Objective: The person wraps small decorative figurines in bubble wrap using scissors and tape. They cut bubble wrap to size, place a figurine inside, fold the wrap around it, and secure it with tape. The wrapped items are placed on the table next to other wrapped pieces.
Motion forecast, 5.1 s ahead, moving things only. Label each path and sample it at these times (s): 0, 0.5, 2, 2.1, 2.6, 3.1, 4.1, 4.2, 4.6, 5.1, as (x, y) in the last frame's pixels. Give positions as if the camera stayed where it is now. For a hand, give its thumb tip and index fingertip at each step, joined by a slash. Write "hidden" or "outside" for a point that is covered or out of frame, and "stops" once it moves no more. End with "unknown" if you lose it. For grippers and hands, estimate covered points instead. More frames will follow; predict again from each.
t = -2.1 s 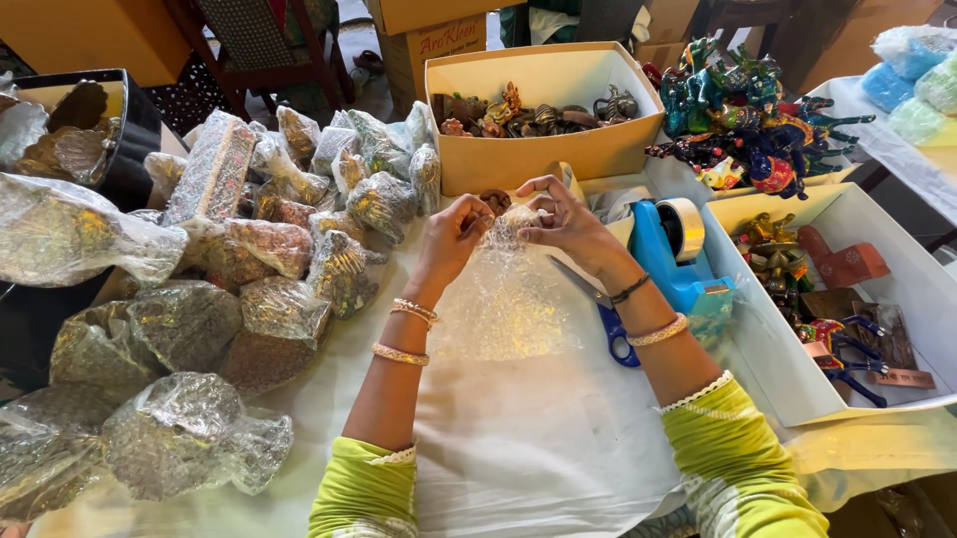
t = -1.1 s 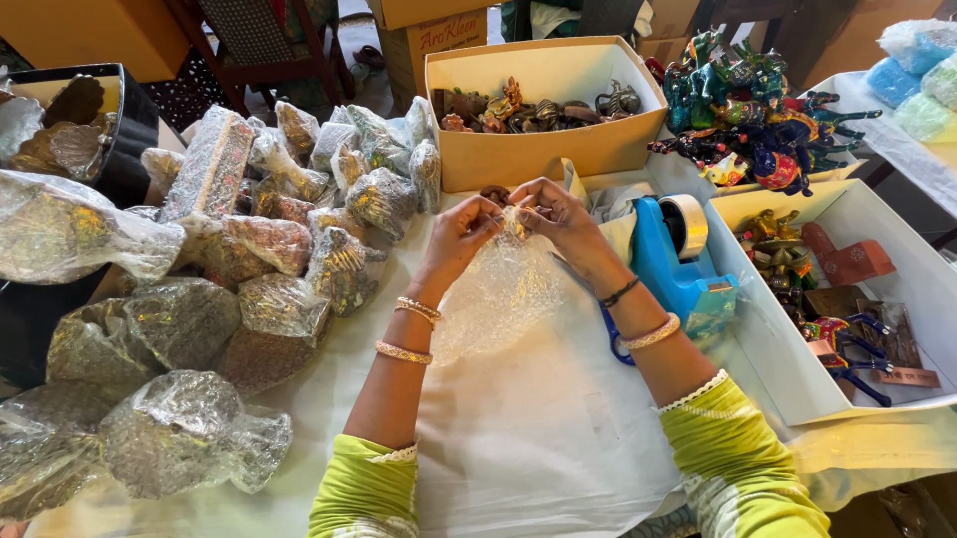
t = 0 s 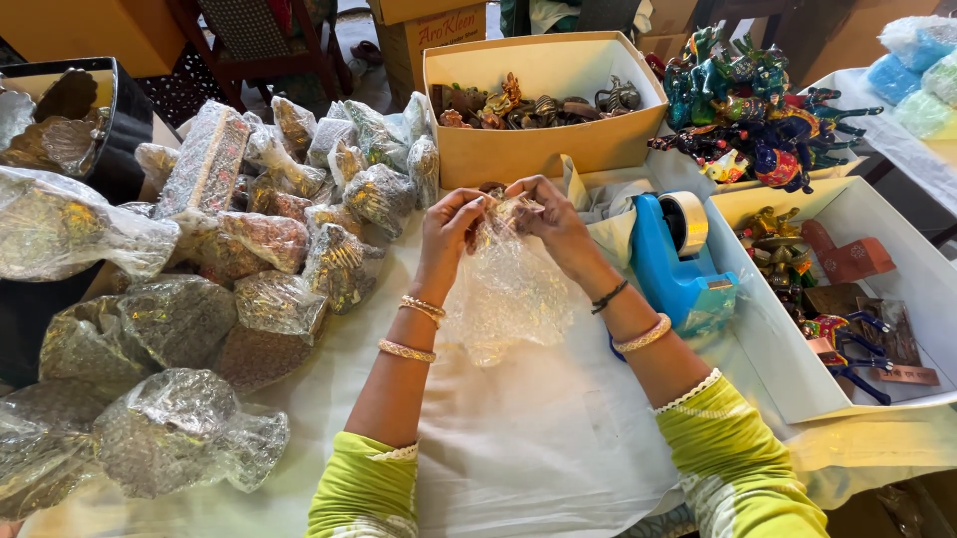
clear bubble wrap sheet: (507, 284) (510, 285) (516, 293) (515, 298) (502, 296) (494, 296) (492, 291) (487, 292) (494, 299) (492, 300)
small strip of clear tape: hidden hidden hidden hidden hidden hidden (526, 224) (548, 202) (660, 166) (729, 282)
left hand: (479, 200)/(489, 200) (502, 212)/(499, 202) (501, 235)/(497, 203) (504, 237)/(499, 208) (502, 231)/(503, 205) (499, 232)/(497, 202) (490, 234)/(490, 215) (479, 233)/(481, 218) (478, 233)/(473, 221) (488, 233)/(479, 220)
right hand: (513, 211)/(510, 194) (519, 205)/(513, 201) (510, 212)/(509, 208) (510, 220)/(513, 211) (510, 227)/(504, 215) (518, 246)/(522, 246) (543, 224)/(547, 218) (558, 204)/(562, 198) (671, 153)/(681, 138) (727, 297)/(743, 271)

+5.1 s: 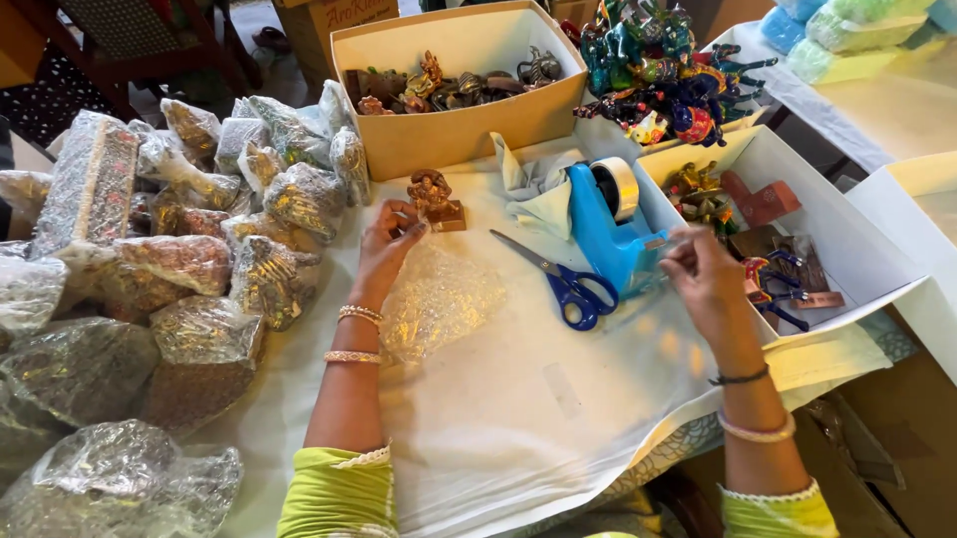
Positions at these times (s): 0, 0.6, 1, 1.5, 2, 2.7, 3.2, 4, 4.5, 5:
clear bubble wrap sheet: (438, 296) (432, 297) (433, 288) (450, 266) (441, 274) (424, 245) (426, 243) (404, 195) (424, 250) (443, 281)
left hand: (425, 229)/(413, 216) (424, 229)/(417, 215) (435, 229)/(432, 207) (423, 232)/(418, 220) (419, 227)/(419, 209) (362, 207)/(358, 201) (375, 214)/(366, 205) (338, 191)/(336, 195) (339, 231)/(339, 223) (438, 284)/(443, 261)
right hand: (661, 262)/(672, 236) (673, 269)/(674, 245) (500, 226)/(517, 159) (454, 205)/(468, 216) (436, 228)/(435, 189) (451, 215)/(448, 200) (454, 201)/(466, 203) (477, 202)/(474, 202) (465, 208)/(469, 182) (463, 210)/(466, 207)

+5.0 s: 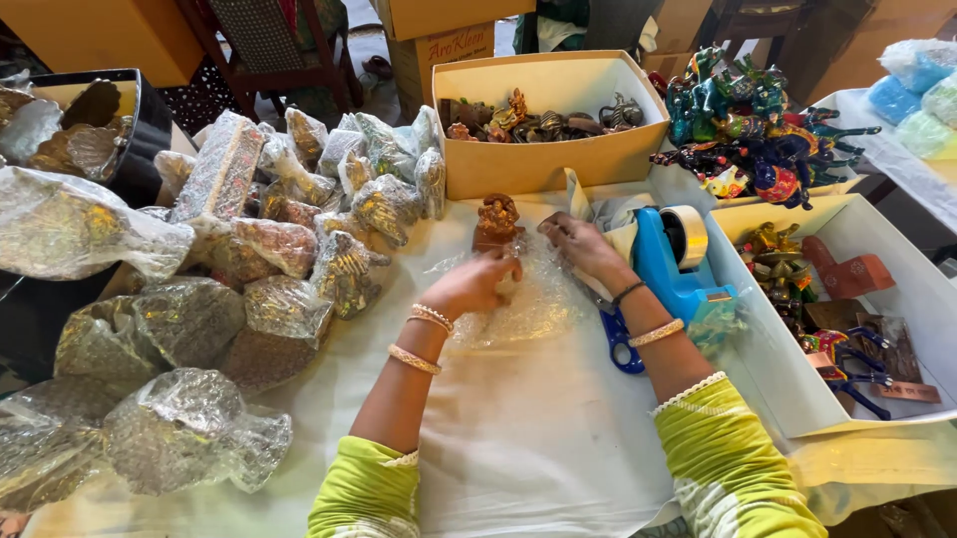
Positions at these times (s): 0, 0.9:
left hand: (507, 297)/(515, 277) (498, 320)/(516, 264)
right hand: (541, 232)/(543, 230) (565, 224)/(564, 220)

